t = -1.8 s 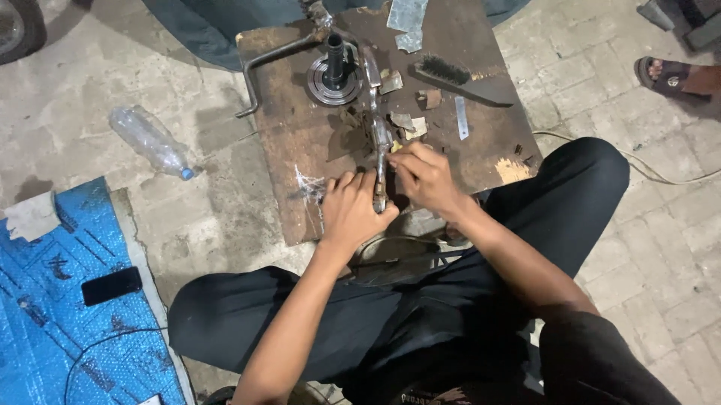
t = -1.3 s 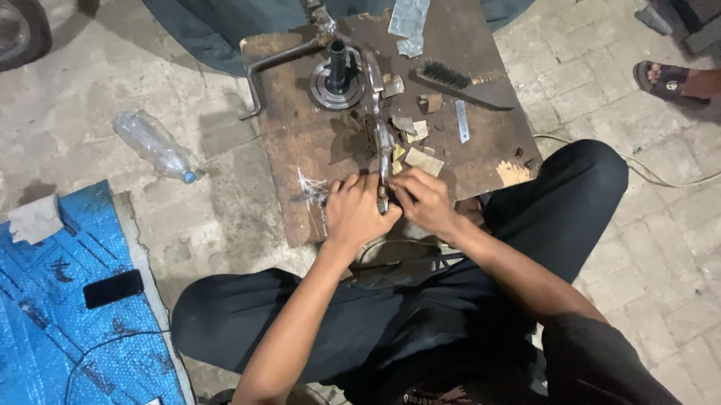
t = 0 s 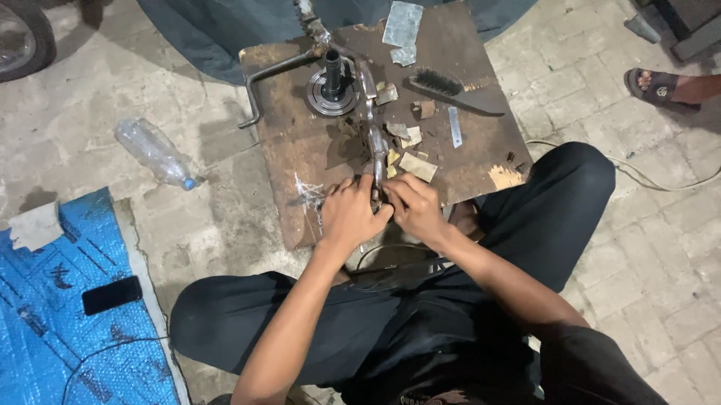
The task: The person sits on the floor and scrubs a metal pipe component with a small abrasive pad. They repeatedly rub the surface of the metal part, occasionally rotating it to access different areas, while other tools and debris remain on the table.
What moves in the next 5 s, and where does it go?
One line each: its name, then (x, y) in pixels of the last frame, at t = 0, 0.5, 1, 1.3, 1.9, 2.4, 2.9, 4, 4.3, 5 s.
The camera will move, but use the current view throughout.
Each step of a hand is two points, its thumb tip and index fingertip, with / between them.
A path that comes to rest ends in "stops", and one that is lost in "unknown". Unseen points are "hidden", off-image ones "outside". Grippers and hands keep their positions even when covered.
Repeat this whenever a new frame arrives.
small dark abrasive pad: (383, 187) (385, 180) (390, 174) (388, 182) hidden hidden hidden (420, 143) (410, 163) (394, 185)
left hand: (382, 209)/(366, 191) (384, 210)/(367, 189) (386, 211)/(369, 188) (387, 210)/(371, 190) (396, 205)/(371, 189) (393, 202)/(369, 184) (392, 199)/(370, 185) (391, 199)/(370, 183) (387, 195)/(372, 182) (389, 189)/(390, 185)
right hand: (389, 184)/(382, 185) (389, 178)/(383, 179) (393, 174)/(388, 173) (391, 181)/(387, 181) (434, 135)/(428, 127) (428, 163)/(425, 158) (429, 159)/(428, 155) (423, 144)/(423, 138) (415, 167)/(413, 156) (400, 185)/(402, 181)

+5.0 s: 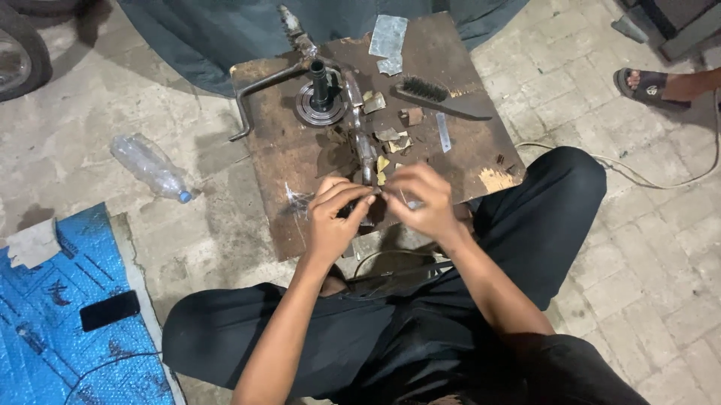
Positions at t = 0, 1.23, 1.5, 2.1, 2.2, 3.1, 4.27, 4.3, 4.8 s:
small dark abrasive pad: (377, 191) (340, 170) (341, 176) (324, 167) (328, 167) (337, 178) (342, 181) (342, 181) (374, 191)
gray sandpaper scrap: (415, 205) (415, 205) (415, 205) (409, 206) (403, 197) (394, 143) stops
left hand: (373, 195)/(373, 192) (344, 180)/(339, 161) (347, 183)/(344, 167) (321, 173)/(324, 167) (325, 176)/(328, 170) (335, 179)/(341, 175) (339, 183)/(345, 178) (338, 183)/(344, 178) (357, 194)/(350, 182)
right hand: (384, 191)/(386, 187) (397, 172)/(395, 173) (428, 150)/(424, 146) (416, 207)/(414, 202) (411, 205)/(409, 201) (427, 160)/(426, 151) (390, 189)/(386, 187) (389, 189)/(386, 187) (379, 195)/(377, 190)

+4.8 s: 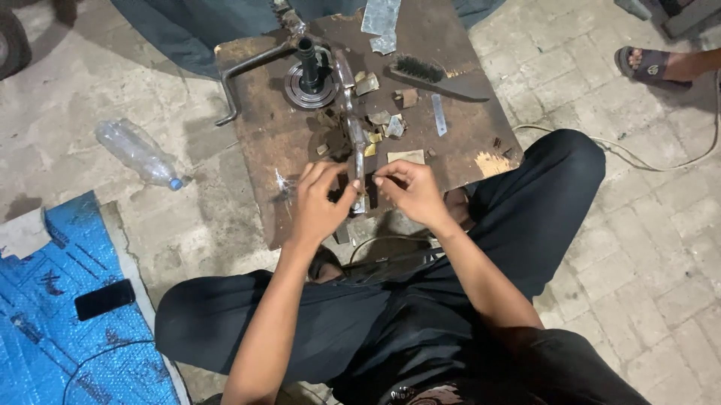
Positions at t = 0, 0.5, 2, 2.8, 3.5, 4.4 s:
small dark abrasive pad: (374, 178) (368, 171) (362, 160) (367, 178) (370, 159) (372, 176)
left hand: (357, 181)/(350, 168) (372, 207)/(353, 155) (367, 200)/(355, 156) (368, 203)/(355, 181) (370, 202)/(355, 192) (370, 201)/(355, 191)
right hand: (379, 182)/(377, 176) (372, 174)/(368, 167) (365, 163)/(363, 161) (373, 181)/(369, 176) (378, 162)/(372, 157) (377, 182)/(374, 169)

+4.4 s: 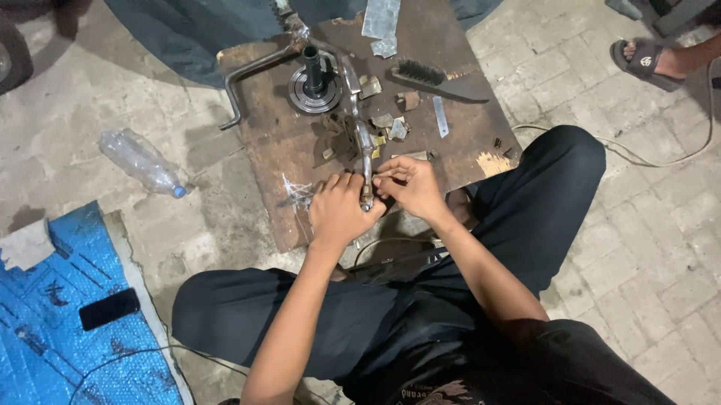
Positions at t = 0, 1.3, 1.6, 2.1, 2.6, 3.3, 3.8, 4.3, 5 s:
small dark abrasive pad: (375, 178) (373, 192) (372, 189) (369, 186) (370, 181) (369, 186) stops
right hand: (381, 183)/(377, 171) (377, 195)/(374, 190) (376, 192)/(373, 186) (373, 190)/(369, 184) (374, 185)/(370, 180) (374, 190)/(369, 185) (374, 192)/(370, 187) (379, 192)/(374, 189) (377, 194)/(372, 194)

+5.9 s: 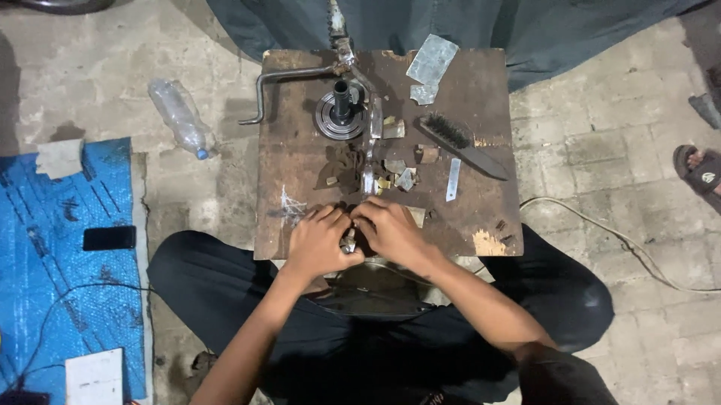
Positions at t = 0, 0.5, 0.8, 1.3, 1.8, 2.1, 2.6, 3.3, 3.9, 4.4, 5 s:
left hand: (362, 248)/(344, 228) (367, 244)/(347, 228) (368, 246)/(347, 233) (351, 191)/(344, 161) (351, 181)/(360, 168) (354, 186)/(361, 162) (352, 187)/(356, 170) (355, 191)/(361, 172) stops
right hand: (361, 223)/(356, 224) (367, 218)/(362, 219) (363, 219)/(359, 219) (357, 222)/(353, 219) (357, 218)/(353, 212) (359, 213)/(356, 209) (354, 224)/(349, 222) (356, 232)/(352, 230) stops

